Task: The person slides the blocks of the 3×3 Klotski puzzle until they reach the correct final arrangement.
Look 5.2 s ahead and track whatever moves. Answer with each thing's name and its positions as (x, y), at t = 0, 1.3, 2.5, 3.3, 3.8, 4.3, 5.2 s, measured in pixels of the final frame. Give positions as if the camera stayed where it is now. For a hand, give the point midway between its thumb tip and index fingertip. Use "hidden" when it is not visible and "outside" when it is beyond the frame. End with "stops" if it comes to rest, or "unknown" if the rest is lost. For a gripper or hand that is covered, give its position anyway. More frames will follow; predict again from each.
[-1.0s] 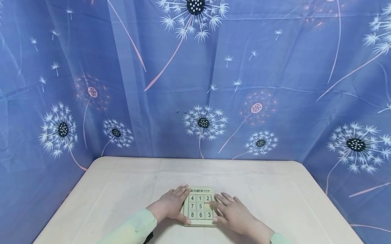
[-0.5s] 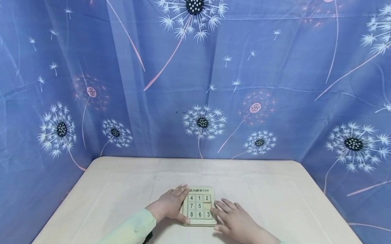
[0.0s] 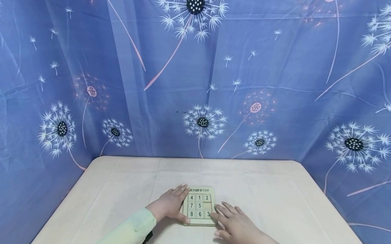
number 3 puzzle tile: (208, 214) (208, 212) (208, 205) stops
right hand: (214, 224) (213, 224) (211, 216) (208, 212) (204, 221) (204, 225) (210, 224)

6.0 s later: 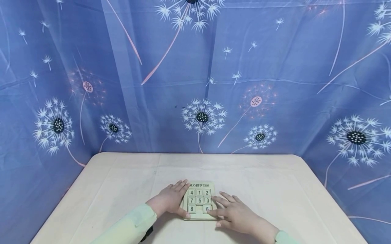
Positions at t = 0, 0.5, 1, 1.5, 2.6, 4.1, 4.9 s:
right hand: (213, 220) (214, 220) (213, 218) (206, 217) (198, 219) (200, 219) (204, 219)

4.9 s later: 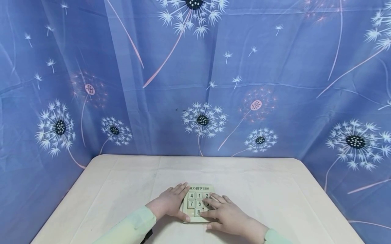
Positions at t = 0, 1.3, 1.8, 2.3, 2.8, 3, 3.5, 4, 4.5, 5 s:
number 7 puzzle tile: (191, 203) (191, 203) (191, 203) (191, 204) (191, 205) (191, 206) (191, 208) (191, 210) stops
right hand: (204, 222) (204, 215) (198, 211) stops

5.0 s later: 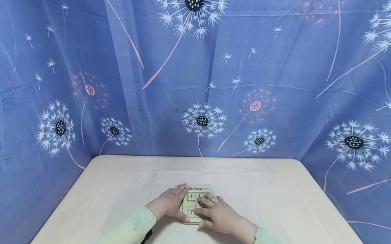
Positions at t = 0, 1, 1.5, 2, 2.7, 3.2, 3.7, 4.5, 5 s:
right hand: (197, 219) (197, 204) (196, 204) (196, 206) (196, 209) (197, 211) (197, 212) (199, 208) (203, 206)

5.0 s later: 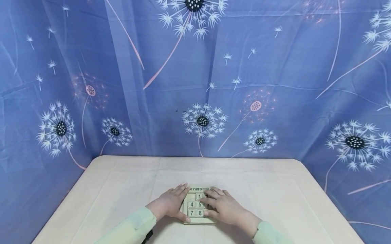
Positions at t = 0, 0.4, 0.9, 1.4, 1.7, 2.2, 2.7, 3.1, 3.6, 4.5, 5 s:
right hand: (204, 206) (205, 205) (204, 205) (201, 205) (200, 204) (199, 205) (197, 205) (197, 205) (199, 204) (213, 204) (212, 204)

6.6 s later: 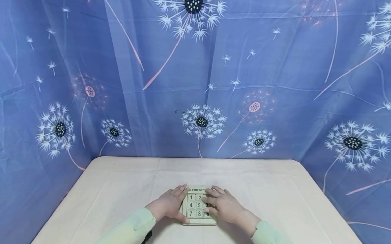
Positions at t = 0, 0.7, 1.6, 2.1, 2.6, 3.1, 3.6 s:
right hand: (205, 205) (204, 205) (212, 211) (212, 216) (211, 216) (211, 214) (210, 212)

